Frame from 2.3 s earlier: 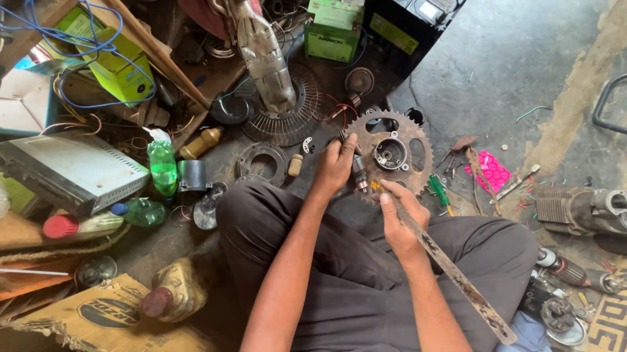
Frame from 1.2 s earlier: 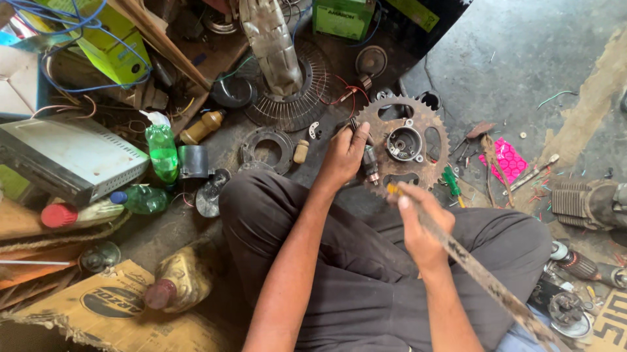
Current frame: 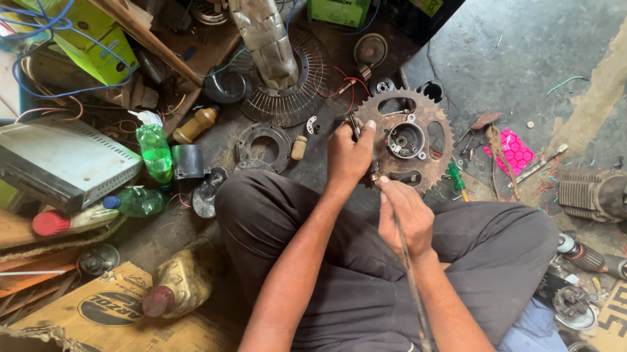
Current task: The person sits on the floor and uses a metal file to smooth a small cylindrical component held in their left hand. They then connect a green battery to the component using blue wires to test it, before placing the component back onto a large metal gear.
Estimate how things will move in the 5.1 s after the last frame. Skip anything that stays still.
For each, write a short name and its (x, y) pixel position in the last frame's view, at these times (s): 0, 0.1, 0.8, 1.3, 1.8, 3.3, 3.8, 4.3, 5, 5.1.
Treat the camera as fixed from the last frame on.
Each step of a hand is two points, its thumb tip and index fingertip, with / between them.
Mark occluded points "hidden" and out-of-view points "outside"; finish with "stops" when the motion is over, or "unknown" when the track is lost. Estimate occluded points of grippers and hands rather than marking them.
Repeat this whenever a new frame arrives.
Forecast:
flat metal blade with yellow tip: (407, 262) (410, 263) (453, 294) (446, 275) (415, 266) (461, 274) (444, 251) (437, 270) (415, 277) (422, 285)
right hand: (386, 192)/(385, 180) (385, 189)/(384, 179) (410, 228)/(411, 215) (390, 195)/(393, 181) (390, 197)/(387, 184) (399, 200)/(401, 187) (401, 195)/(402, 183) (396, 198)/(397, 189) (393, 205)/(390, 192) (391, 215)/(386, 205)

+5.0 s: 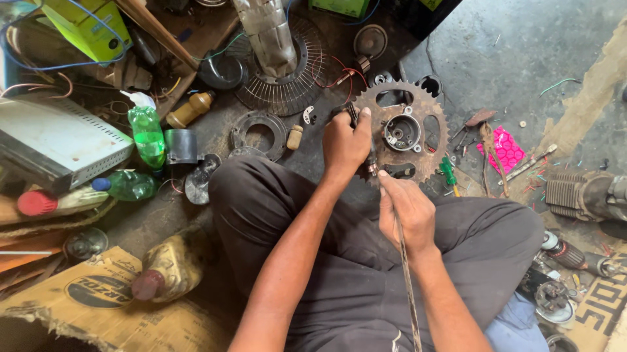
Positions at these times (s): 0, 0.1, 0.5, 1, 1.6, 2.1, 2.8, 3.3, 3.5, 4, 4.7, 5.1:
flat metal blade with yellow tip: (405, 262) (411, 271) (485, 271) (441, 265) (422, 292) (462, 258) (451, 253) (429, 267) (436, 264) (460, 253) (445, 251) (445, 248)
left hand: (367, 110)/(362, 122) (368, 111)/(363, 121) (367, 117)/(362, 135) (368, 114)/(364, 132) (367, 112)/(361, 132) (370, 115)/(362, 132) (369, 114)/(360, 131) (363, 111)/(361, 129) (365, 114)/(361, 130) (365, 118)/(363, 134) (358, 106)/(358, 130) (359, 106)/(360, 129)
right hand: (385, 189)/(383, 175) (384, 200)/(379, 189) (416, 195)/(416, 180) (391, 186)/(394, 173) (390, 206)/(386, 195) (403, 190)/(405, 175) (393, 182)/(394, 168) (389, 188)/(388, 176) (392, 216)/(388, 206) (396, 186)/(399, 171) (387, 178)/(387, 166) (388, 177)/(390, 165)

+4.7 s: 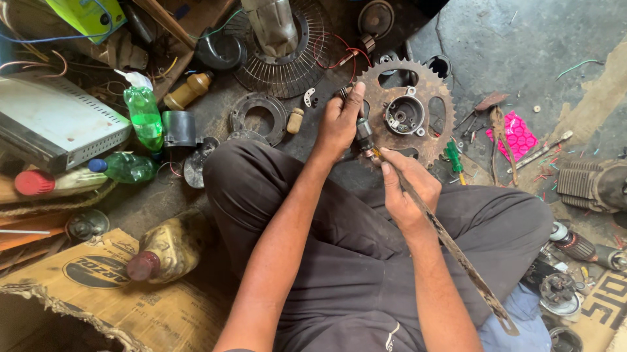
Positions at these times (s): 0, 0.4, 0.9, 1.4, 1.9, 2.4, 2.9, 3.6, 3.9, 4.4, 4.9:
flat metal blade with yellow tip: (444, 238) (444, 235) (433, 231) (507, 254) (456, 226) (442, 230) (474, 251) (451, 226) (491, 219) (498, 206) (465, 171)
left hand: (359, 88)/(359, 114) (360, 87)/(361, 113) (359, 86)/(361, 110) (360, 90)/(357, 111) (360, 89)/(356, 106) (360, 86)/(358, 106) (361, 87)/(357, 106) (358, 90)/(357, 108) (363, 93)/(364, 99) (362, 96)/(356, 82) (355, 144)/(362, 110)
right hand: (386, 162)/(386, 149) (387, 161)/(390, 148) (384, 156)/(383, 145) (414, 187)/(413, 175) (392, 160)/(394, 146) (386, 157)/(387, 144) (401, 191)/(399, 182) (386, 160)/(390, 145) (393, 179)/(391, 171) (477, 214)/(478, 217) (459, 186)/(478, 180)

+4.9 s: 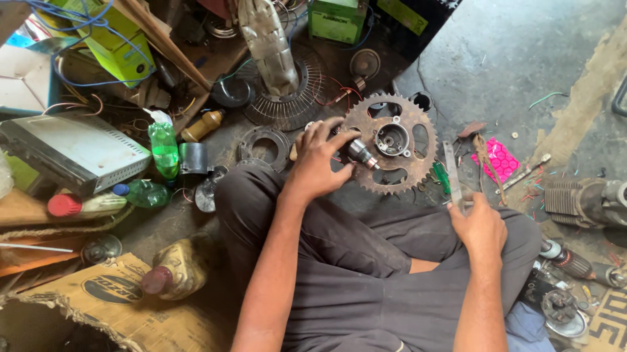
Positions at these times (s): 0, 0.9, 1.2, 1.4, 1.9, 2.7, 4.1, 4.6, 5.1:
small cylindrical motor armature: (357, 150) (356, 132) (359, 140) (358, 141) (362, 163) (370, 171) (395, 140) (378, 111) (386, 106)
round metal motor end cap: (391, 140) (391, 140) (391, 140) (391, 140) (391, 140) (390, 142) (474, 192) (472, 185) (465, 175)
left hand: (351, 165)/(356, 135) (369, 138)/(344, 129) (373, 145)/(346, 136) (370, 146)/(345, 137) (360, 179)/(359, 148) (371, 186)/(372, 155) (401, 157)/(401, 128) (389, 125)/(379, 102) (392, 117)/(387, 90)
right hand: (451, 205)/(469, 199) (443, 205)/(463, 193) (443, 204)/(463, 196) (443, 204)/(464, 196) (445, 205)/(464, 196) (396, 164)/(405, 134) (469, 197)/(499, 184) (465, 187)/(497, 176) (457, 175)/(490, 162)

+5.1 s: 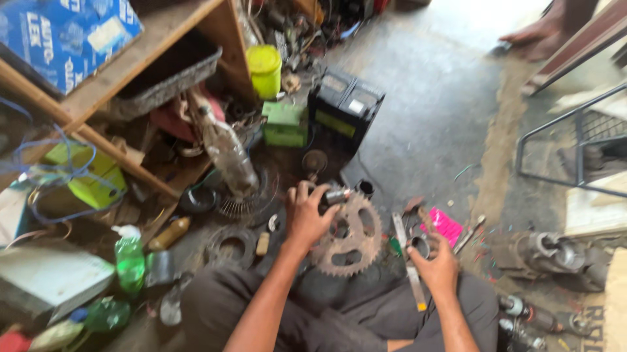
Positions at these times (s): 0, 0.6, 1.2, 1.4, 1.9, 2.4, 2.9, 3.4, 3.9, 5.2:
small cylindrical motor armature: (332, 198) (327, 196) (316, 222) (322, 254) (342, 262) (344, 257) (333, 257) (342, 261) stops
large rusty sprocket gear: (343, 235) (343, 235) (339, 254) (342, 268) (340, 267) (338, 260) (352, 261) (346, 262) (340, 267) (340, 267)
round metal motor end cap: (421, 245) (434, 245) (428, 254) stops
green battery: (285, 124) (285, 124) (285, 124) (285, 124) (285, 124) (285, 124) (285, 124) (285, 124) (285, 124) (418, 232)
left hand: (337, 208)/(329, 187) (335, 207)/(319, 191) (327, 230)/(311, 221) (333, 264)/(318, 250) (350, 276)/(336, 258) (357, 271)/(347, 250) (353, 270)/(347, 244) (365, 278)/(358, 248) (267, 199)/(260, 192) (270, 187)/(264, 184)
right hand: (410, 249)/(434, 232) (417, 230)/(441, 220) (366, 250)/(365, 245) (369, 289)/(367, 279) (369, 288)/(363, 277) (364, 280)/(360, 268) (394, 279)/(382, 269) (386, 289)/(383, 280) (426, 263)/(421, 257) (399, 235)/(432, 204)

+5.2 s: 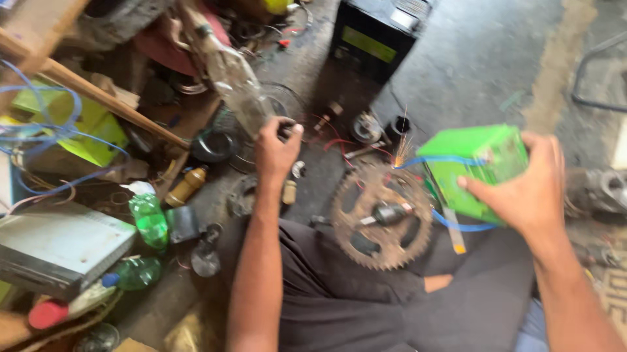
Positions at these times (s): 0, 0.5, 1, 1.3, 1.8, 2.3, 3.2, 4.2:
green battery: (475, 174) (514, 298) (439, 305) (432, 301) (455, 302) stops
short blue wire: (439, 159) (480, 276) (407, 302) (401, 290) (409, 278) (427, 274) (465, 322) hidden
short blue wire: (462, 227) outside outside outside outside outside outside hidden
left hand: (299, 126)/(290, 123) (461, 321)/(451, 265) (385, 265)/(384, 248) (395, 254)/(391, 240) (409, 228)/(409, 217) (436, 260)/(437, 251) (504, 347)/(511, 333) (472, 318)/(471, 305)
right hand: (464, 181)/(512, 144) (519, 320)/(571, 282) (438, 337)/(451, 290) (437, 336)/(437, 281) (469, 348)/(505, 315) outside (508, 333)/(503, 327) (466, 270)/(460, 266)

